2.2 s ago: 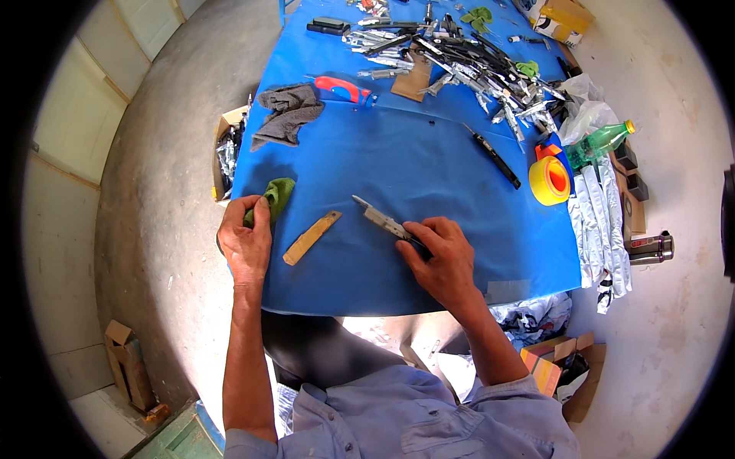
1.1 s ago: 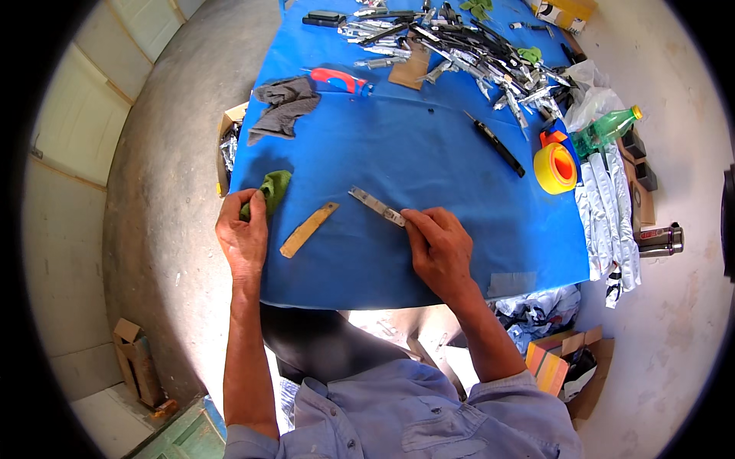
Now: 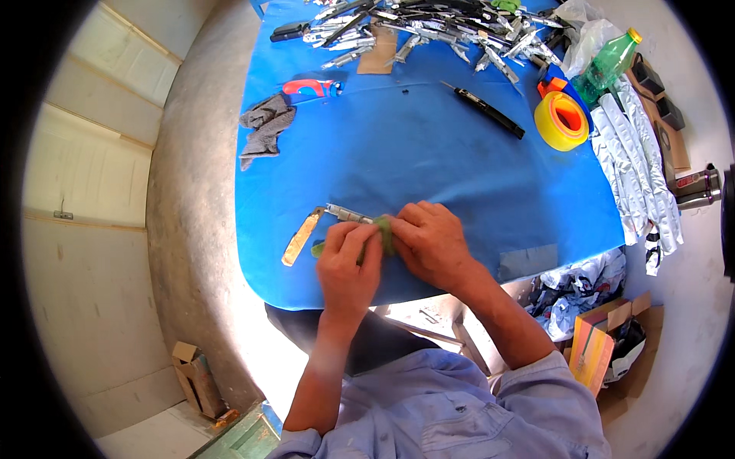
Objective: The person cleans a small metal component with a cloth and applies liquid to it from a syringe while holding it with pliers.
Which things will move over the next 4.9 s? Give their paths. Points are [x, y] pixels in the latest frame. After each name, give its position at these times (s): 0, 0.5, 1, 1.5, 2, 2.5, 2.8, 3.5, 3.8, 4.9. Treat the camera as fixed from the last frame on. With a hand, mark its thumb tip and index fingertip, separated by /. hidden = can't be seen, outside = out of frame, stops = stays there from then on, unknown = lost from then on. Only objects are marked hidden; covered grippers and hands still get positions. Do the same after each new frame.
green cloth: [367, 238] [376, 225] [364, 237] [377, 220] [366, 231] [357, 239] [361, 245] [359, 242] [376, 226] [378, 226]
left hand: [373, 235]/[372, 227] [370, 219]/[369, 213] [367, 248]/[365, 236] [371, 224]/[371, 224] [365, 242]/[365, 234] [367, 246]/[368, 240] [366, 259]/[368, 250] [373, 252]/[375, 243] [369, 233]/[373, 223] [371, 234]/[375, 223]

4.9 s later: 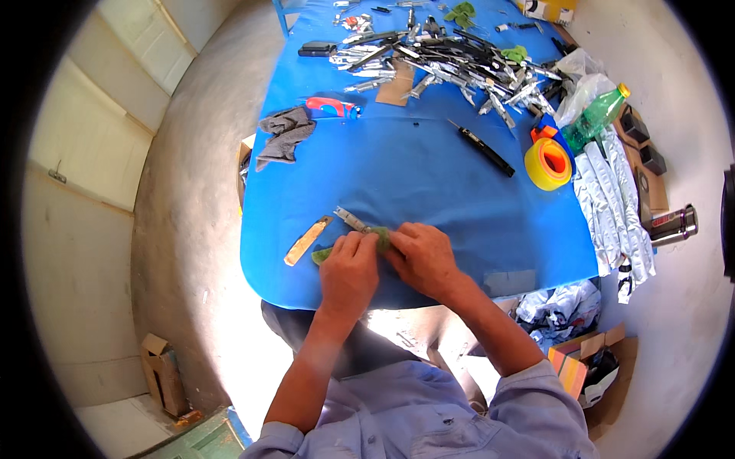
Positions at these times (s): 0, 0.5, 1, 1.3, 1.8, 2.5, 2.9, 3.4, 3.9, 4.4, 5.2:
green cloth: [377, 241] [332, 255] [351, 251] [357, 251] [358, 256] [360, 251] [356, 258] [355, 258] [358, 254] [325, 279] [344, 265]
silver metal component with thin pin: [362, 227] [363, 228] [360, 232] [367, 233] [370, 236] [371, 233] [374, 237] [375, 236] [376, 235] [373, 242] [366, 244]
left hand: [370, 247]/[374, 238] [373, 250]/[376, 242] [367, 254]/[373, 242] [365, 258]/[371, 245] [368, 265]/[373, 255] [368, 259]/[373, 247] [372, 269]/[379, 256] [371, 267]/[377, 255] [366, 262]/[370, 251] [313, 280]/[311, 275] [349, 267]/[348, 256]
right hand: [388, 251]/[391, 244] [379, 221]/[355, 218] [377, 242]/[350, 228] [377, 235]/[357, 224] [380, 234]/[364, 228] [380, 231]/[362, 227] [380, 230]/[362, 225] [379, 231]/[363, 226] [380, 231]/[364, 226] [384, 230]/[371, 226] [381, 241]/[373, 234]

